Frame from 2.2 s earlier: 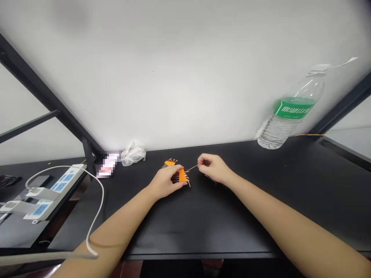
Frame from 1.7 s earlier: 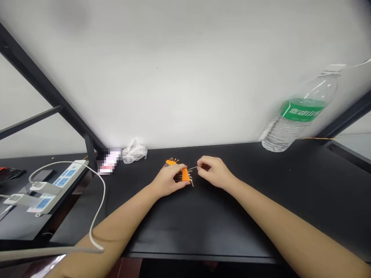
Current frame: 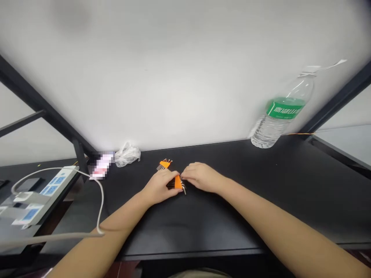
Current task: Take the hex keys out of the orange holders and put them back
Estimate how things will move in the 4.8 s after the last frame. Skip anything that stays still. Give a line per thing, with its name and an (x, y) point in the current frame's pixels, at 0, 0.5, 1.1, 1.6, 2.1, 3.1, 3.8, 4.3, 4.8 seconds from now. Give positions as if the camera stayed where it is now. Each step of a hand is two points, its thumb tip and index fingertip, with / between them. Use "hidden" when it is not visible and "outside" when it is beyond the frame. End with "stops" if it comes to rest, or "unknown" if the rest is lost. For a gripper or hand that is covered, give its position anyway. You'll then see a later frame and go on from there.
orange hex key holder: (178, 182) (187, 174) (184, 182) (185, 182) (184, 181) (190, 181) (208, 160) stops
orange hex key holder: (165, 164) (165, 164) (165, 164) (165, 164) (165, 164) (165, 164) (165, 165) (182, 177) (180, 175)
left hand: (180, 189)/(180, 177) (187, 184)/(186, 170) (187, 187)/(186, 173) (187, 187)/(188, 174) (187, 187)/(187, 174) (194, 185)/(191, 170) (170, 172)/(159, 153) (186, 186)/(183, 170) (183, 184)/(182, 171)
right hand: (187, 177)/(183, 179) (206, 182)/(205, 180) (194, 175)/(193, 174) (193, 175)/(191, 176) (194, 173)/(189, 174) (191, 170)/(188, 178) (207, 160)/(207, 161) (188, 181)/(190, 180) (199, 174)/(197, 174)

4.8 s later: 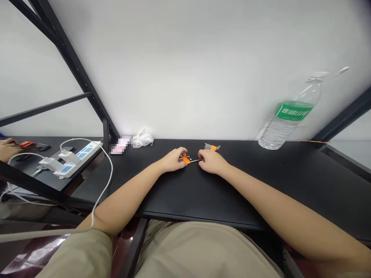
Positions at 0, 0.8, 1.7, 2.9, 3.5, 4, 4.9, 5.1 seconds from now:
large silver hex key: (195, 161) hidden (195, 168) stops
long silver hex key: hidden hidden (197, 154) (194, 166) stops
right hand: (203, 161)/(202, 160) (195, 160)/(193, 162) (199, 160)/(203, 157) (192, 159)/(188, 158) (208, 158)/(207, 159) (204, 159)/(202, 161) (195, 157)/(190, 154) (200, 157)/(194, 153)

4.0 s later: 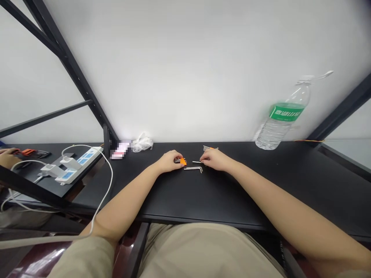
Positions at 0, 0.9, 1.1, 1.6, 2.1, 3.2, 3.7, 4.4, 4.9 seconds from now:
slim silver hex key: hidden (192, 156) (192, 156) (194, 165) (194, 165) hidden hidden hidden hidden
left hand: (183, 166)/(184, 160) (187, 164)/(188, 154) (185, 165)/(187, 155) (181, 162)/(184, 151) (181, 161)/(183, 150) (180, 161)/(182, 150) (182, 161)/(184, 150) (187, 164)/(190, 152) (188, 168)/(193, 156)
right hand: (203, 161)/(201, 163) (193, 159)/(189, 156) (198, 159)/(193, 156) (203, 169)/(201, 169) (204, 167)/(201, 170) (201, 168)/(198, 168) unknown

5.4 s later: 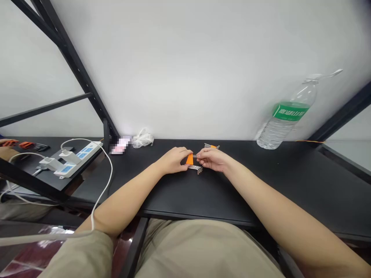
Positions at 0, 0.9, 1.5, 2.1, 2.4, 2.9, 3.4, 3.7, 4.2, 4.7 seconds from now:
orange hex key holder: (190, 159) (181, 154) (182, 154) (181, 152) (181, 152) (182, 155) (181, 150) (182, 149) (191, 153) (189, 153)
large silver hex key: (193, 168) (193, 168) (193, 168) (193, 168) (193, 168) (193, 165) (193, 163) (192, 153) (190, 159) (186, 160)
left hand: (188, 166)/(194, 155) (179, 159)/(184, 150) (180, 159)/(184, 149) (180, 158)/(184, 147) (180, 158)/(184, 147) (181, 161)/(185, 150) (182, 156)/(183, 145) (184, 156)/(184, 144) (191, 161)/(192, 147) (191, 163)/(191, 148)
right hand: (196, 157)/(199, 157) (202, 165)/(205, 165) (205, 164)/(203, 165) (204, 165)/(201, 166) (199, 169)/(198, 168) (202, 164)/(200, 163) (202, 165)/(201, 165) (202, 154)/(199, 156) (194, 157)/(194, 155) (193, 158)/(194, 162)

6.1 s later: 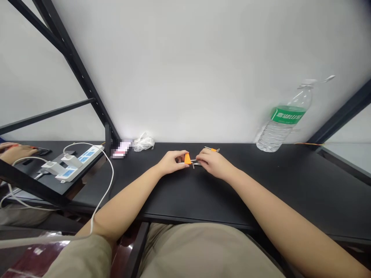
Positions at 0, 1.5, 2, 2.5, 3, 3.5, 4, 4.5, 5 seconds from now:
orange hex key holder: (187, 158) (188, 160) (188, 159) (189, 162) (192, 163) (189, 168) stops
left hand: (189, 167)/(190, 154) (189, 168)/(190, 153) (189, 168)/(190, 153) (189, 169)/(191, 155) (193, 171)/(196, 159) (190, 174)/(190, 164) (138, 143)/(125, 138) (180, 161)/(178, 153) (191, 174)/(189, 164)
right hand: (202, 162)/(197, 163) (203, 164)/(201, 165) (204, 162)/(202, 164) (203, 160)/(200, 163) (198, 166)/(195, 162) (197, 169)/(195, 166) (198, 168)/(196, 165) (210, 165)/(208, 165) (209, 170)/(209, 169)

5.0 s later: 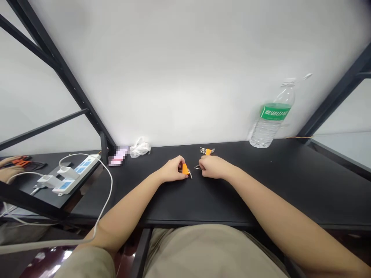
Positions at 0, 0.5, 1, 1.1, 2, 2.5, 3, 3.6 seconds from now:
small silver hex key: hidden hidden hidden hidden (199, 165) (196, 165) (191, 167) (192, 166)
right hand: (205, 171)/(205, 170) (200, 168)/(199, 169) (198, 167)/(197, 169) (199, 166)/(197, 169) (205, 164)/(202, 165) (204, 172)/(203, 172) (199, 167)/(197, 169) (199, 166)/(197, 169)

